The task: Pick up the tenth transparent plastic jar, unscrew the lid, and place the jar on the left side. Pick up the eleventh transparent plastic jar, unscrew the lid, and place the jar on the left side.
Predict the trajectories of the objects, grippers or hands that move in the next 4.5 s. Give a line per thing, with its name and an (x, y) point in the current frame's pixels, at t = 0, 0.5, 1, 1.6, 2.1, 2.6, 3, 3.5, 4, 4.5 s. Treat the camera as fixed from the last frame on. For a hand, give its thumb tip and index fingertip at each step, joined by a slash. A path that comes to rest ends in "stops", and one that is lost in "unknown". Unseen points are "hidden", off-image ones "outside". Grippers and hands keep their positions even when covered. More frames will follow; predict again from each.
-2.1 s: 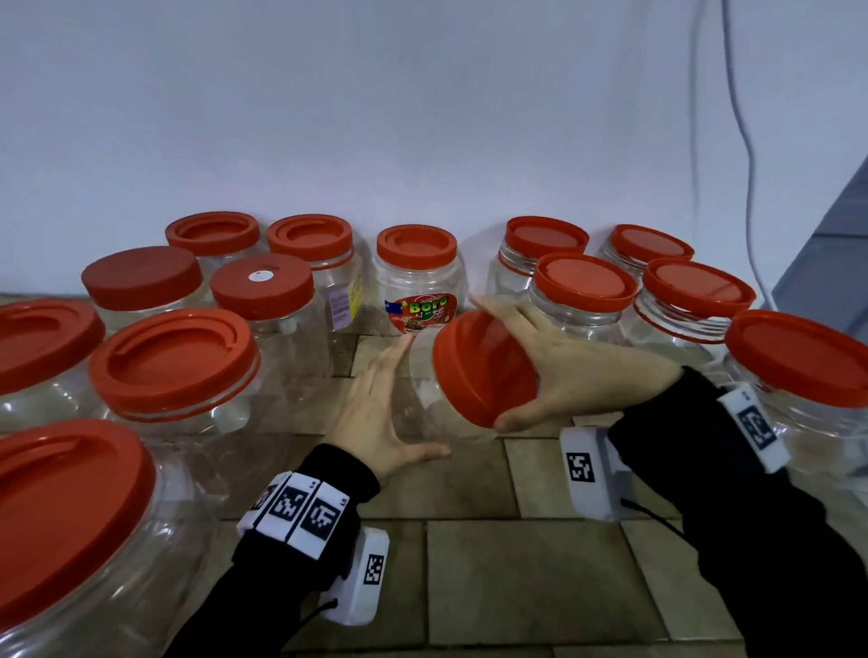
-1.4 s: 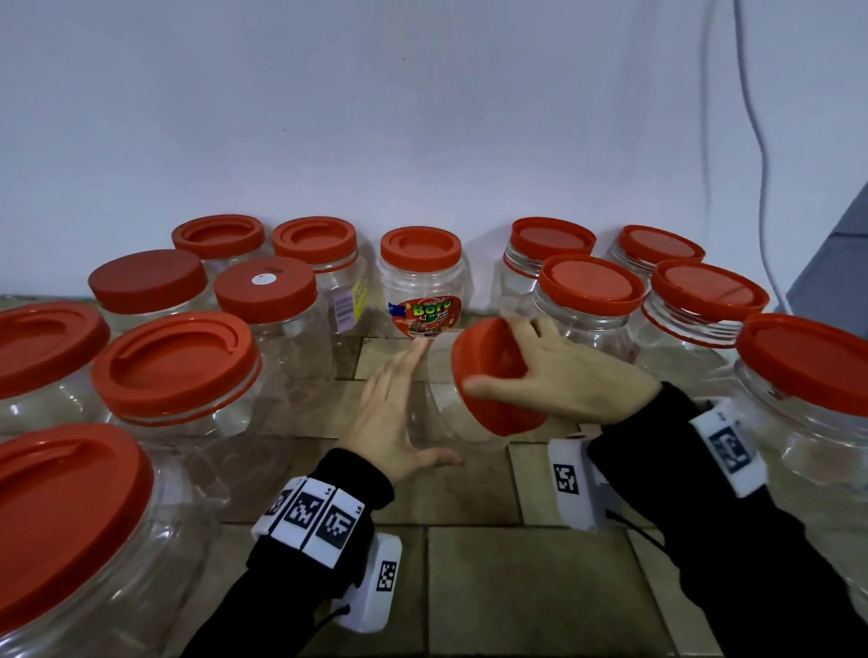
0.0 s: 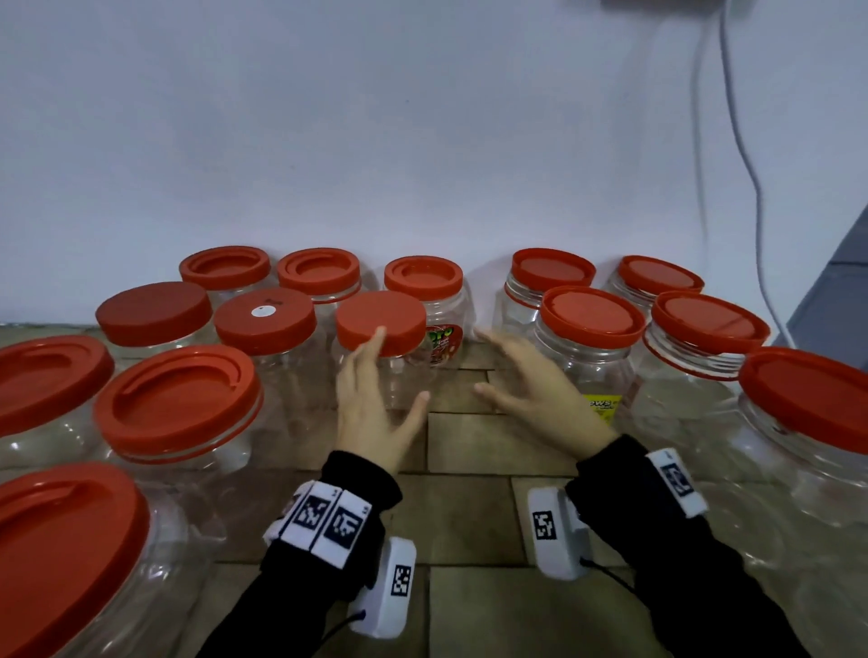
clear jar with yellow label: (583, 373) (578, 375) (575, 390) (493, 496) (423, 546) (430, 547) (424, 551) (425, 550) (432, 549) (436, 547)
red lid of yellow-label jar: (591, 316) (589, 313) (588, 320) (530, 398) (483, 453) (509, 477) (501, 483) (503, 482) stops
left hand: (427, 388)/(382, 324) (575, 390)/(502, 315) (575, 428)/(508, 339) (484, 562)/(424, 394) (426, 577)/(392, 400) (441, 591)/(412, 403) (439, 606)/(404, 411) (442, 612)/(411, 415) (451, 598)/(420, 408) (455, 597)/(422, 410)
right hand: (470, 386)/(470, 324) (582, 362)/(588, 310) (594, 335)/(598, 312) (540, 345)/(527, 342) (468, 396)/(454, 390) (497, 539)/(469, 380) (475, 489)/(465, 390) (466, 447)/(469, 398) (496, 528)/(462, 383) (484, 515)/(465, 396)

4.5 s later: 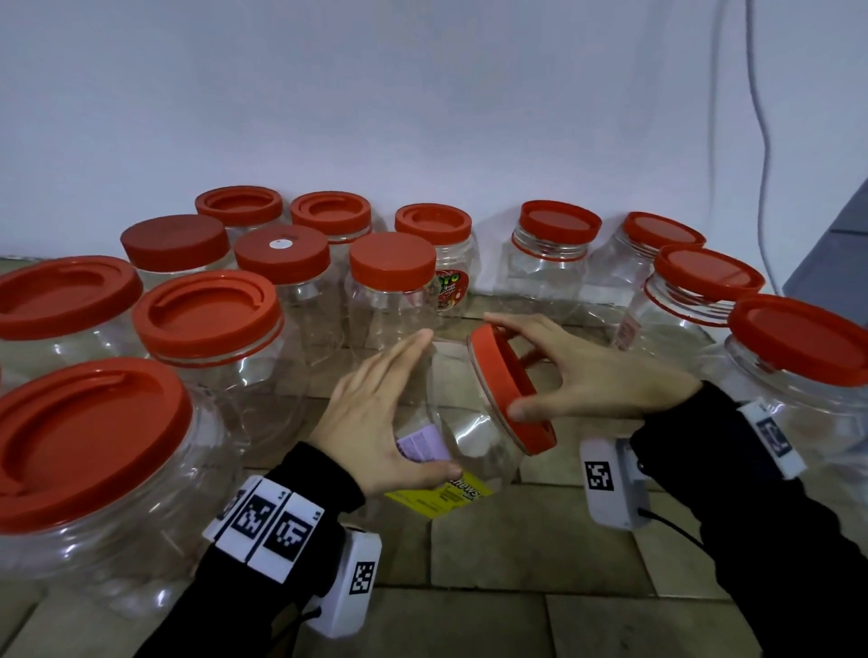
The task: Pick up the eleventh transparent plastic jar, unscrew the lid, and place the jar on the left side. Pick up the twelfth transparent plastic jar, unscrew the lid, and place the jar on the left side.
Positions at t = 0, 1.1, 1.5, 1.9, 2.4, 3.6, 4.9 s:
clear jar with yellow label: (448, 426) (457, 426) (455, 422) (455, 422) (446, 425) (320, 383) (320, 381)
red lid of yellow-label jar: (511, 388) (519, 393) (516, 390) (515, 391) (507, 391) (310, 303) (310, 305)
left hand: (459, 478)/(434, 326) (469, 478)/(450, 328) (464, 474)/(446, 325) (465, 472)/(444, 324) (454, 480)/(428, 327) (300, 389)/(240, 324) (547, 286)/(501, 239)
right hand: (488, 413)/(474, 319) (515, 421)/(491, 320) (521, 414)/(486, 314) (508, 417)/(487, 317) (486, 402)/(474, 320) (340, 378)/(375, 300) (563, 230)/(572, 196)

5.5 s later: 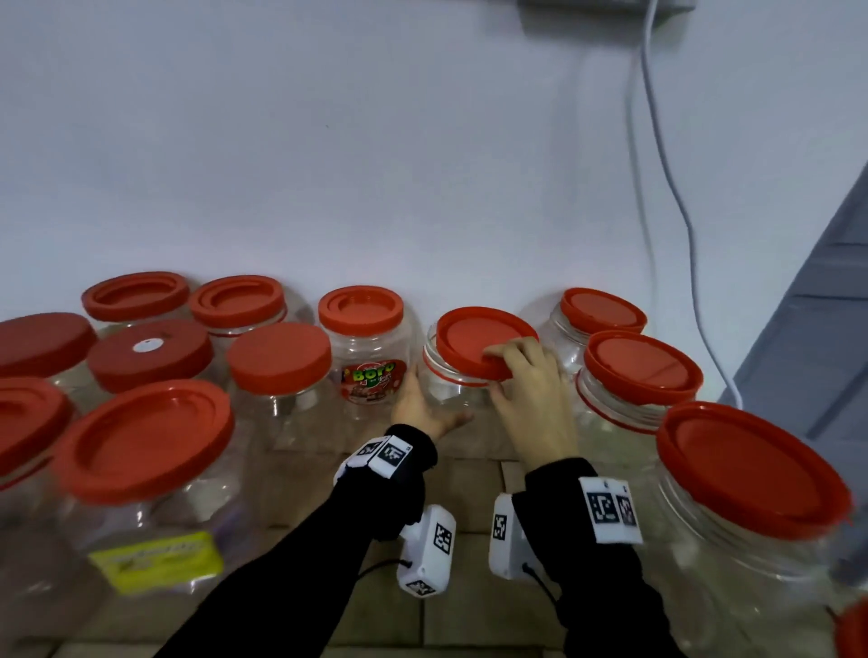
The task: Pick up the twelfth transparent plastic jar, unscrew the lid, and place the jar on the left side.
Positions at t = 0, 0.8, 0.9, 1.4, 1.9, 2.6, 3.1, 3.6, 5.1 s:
clear jar with red neck ring: (468, 393) outside outside outside outside outside outside outside outside
red lid of ringed jar: (486, 341) outside outside outside outside outside outside outside outside
left hand: (475, 414)/(418, 355) outside/(277, 557) outside/(257, 612) outside outside outside outside outside outside
right hand: (493, 387)/(484, 352) (566, 557)/(563, 519) (522, 592)/(512, 556) outside outside outside outside/(256, 657) outside/(275, 638) outside/(112, 574)

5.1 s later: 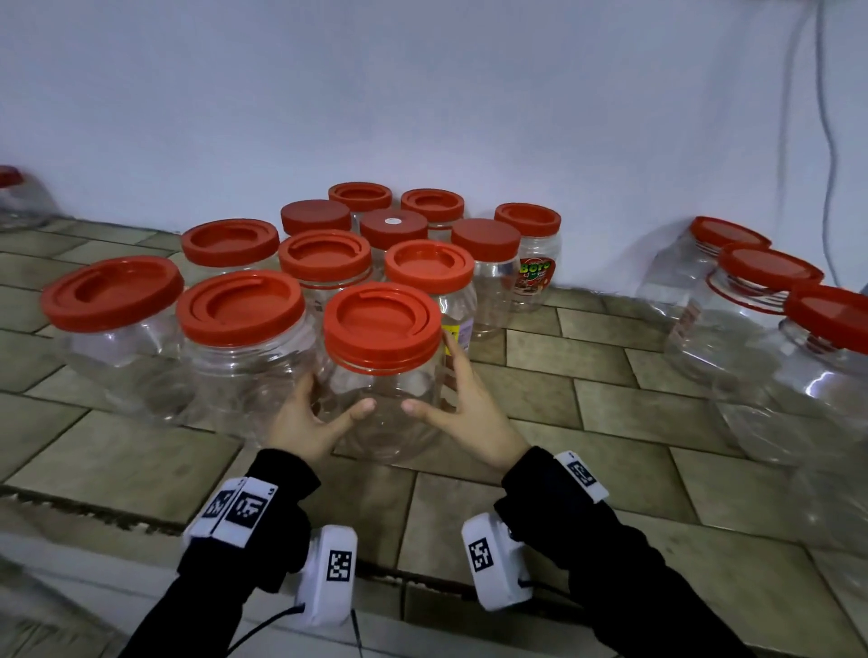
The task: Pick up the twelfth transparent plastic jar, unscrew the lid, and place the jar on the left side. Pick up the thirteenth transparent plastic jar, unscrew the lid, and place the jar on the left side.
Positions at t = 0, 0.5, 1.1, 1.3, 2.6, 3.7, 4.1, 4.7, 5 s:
red lid of ringed jar: (382, 324) (403, 324) stops
clear plastic jar: (834, 495) (834, 495) outside outside (805, 400) (644, 311) (656, 307) stops
red recessed lid: outside outside outside outside (714, 339) (585, 345) (598, 354) (595, 346) (596, 343)
left hand: (371, 409)/(332, 360) (434, 364)/(422, 277) (829, 500)/(788, 456) outside (750, 461)/(653, 347) (614, 374)/(582, 281) (612, 374)/(595, 286) (614, 363)/(592, 279) (611, 357)/(588, 276)
right hand: (396, 401)/(444, 323) (487, 404)/(504, 334) outside outside (814, 307)/(818, 284) (623, 296)/(614, 297) (634, 298)/(618, 273) (630, 327)/(623, 274) (637, 359)/(625, 266)

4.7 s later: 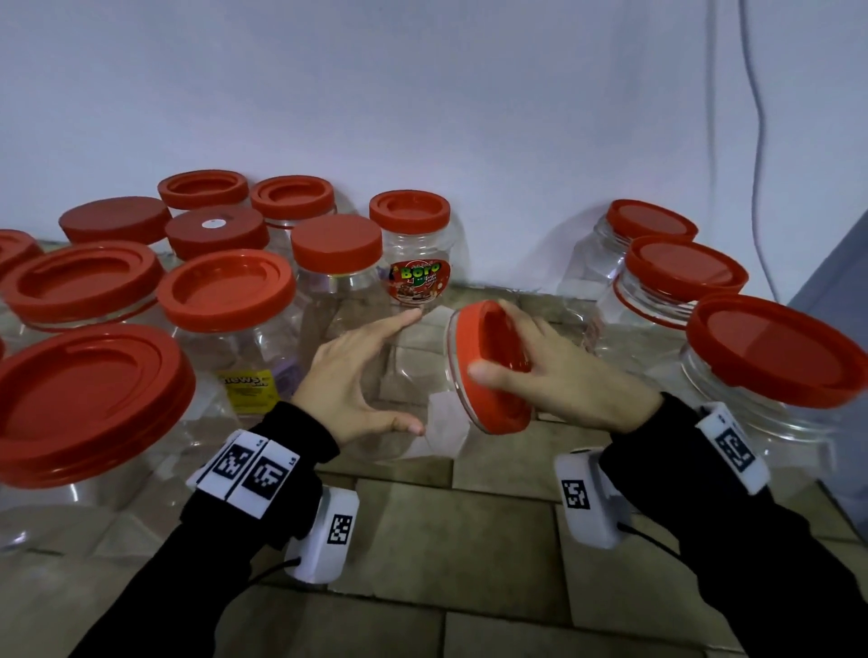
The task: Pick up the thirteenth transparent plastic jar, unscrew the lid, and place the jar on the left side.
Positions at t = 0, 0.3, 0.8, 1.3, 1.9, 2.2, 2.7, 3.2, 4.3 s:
clear plastic jar: (411, 384) (409, 382) (412, 377) (418, 382) (409, 377) (408, 377) (399, 378) (406, 374) (397, 318)
red recessed lid: (491, 366) (490, 364) (488, 361) (493, 375) (482, 369) (480, 369) (473, 366) (475, 359) (399, 258)
left hand: (434, 433)/(425, 305) (431, 423)/(423, 300) (432, 414)/(426, 295) (438, 428)/(441, 309) (428, 422)/(425, 302) (426, 423)/(422, 302) (423, 427)/(416, 305) (426, 417)/(416, 300) (390, 326)/(340, 282)
right hand: (462, 378)/(484, 290) (472, 422)/(474, 283) (477, 338)/(483, 313) (481, 364)/(488, 314) (462, 388)/(474, 299) (475, 418)/(473, 290) (447, 396)/(461, 292) (439, 374)/(469, 276) (401, 315)/(448, 257)

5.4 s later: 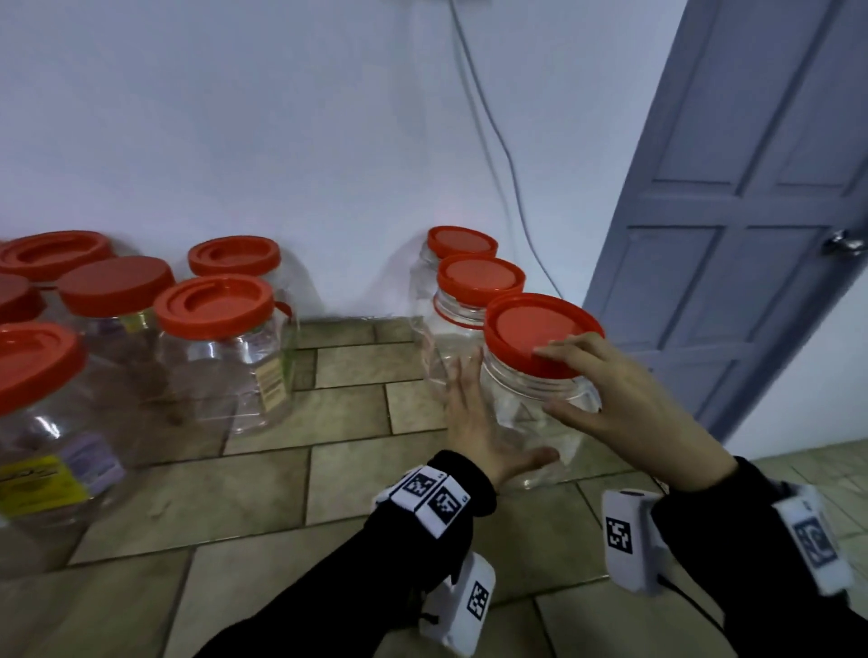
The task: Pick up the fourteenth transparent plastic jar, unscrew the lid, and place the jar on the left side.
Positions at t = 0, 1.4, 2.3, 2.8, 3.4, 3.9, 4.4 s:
clear jar with white label patch: (533, 407) (203, 485) (205, 487) (207, 484) (205, 482) (199, 487) (176, 486)
red lid with handle: (542, 334) (287, 411) (299, 432) (302, 429) (289, 427) (284, 424) (261, 419)
left hand: (556, 448)/(473, 343) (225, 542)/(150, 387) (235, 545)/(198, 378) (229, 540)/(205, 373) (230, 536)/(194, 374) (236, 539)/(177, 380) (217, 544)/(136, 388)
right hand: (538, 407)/(529, 348) (290, 369)/(286, 360) (249, 477)/(283, 366) (325, 495)/(256, 362) (298, 504)/(244, 344) (277, 498)/(244, 347) (217, 468)/(243, 342)

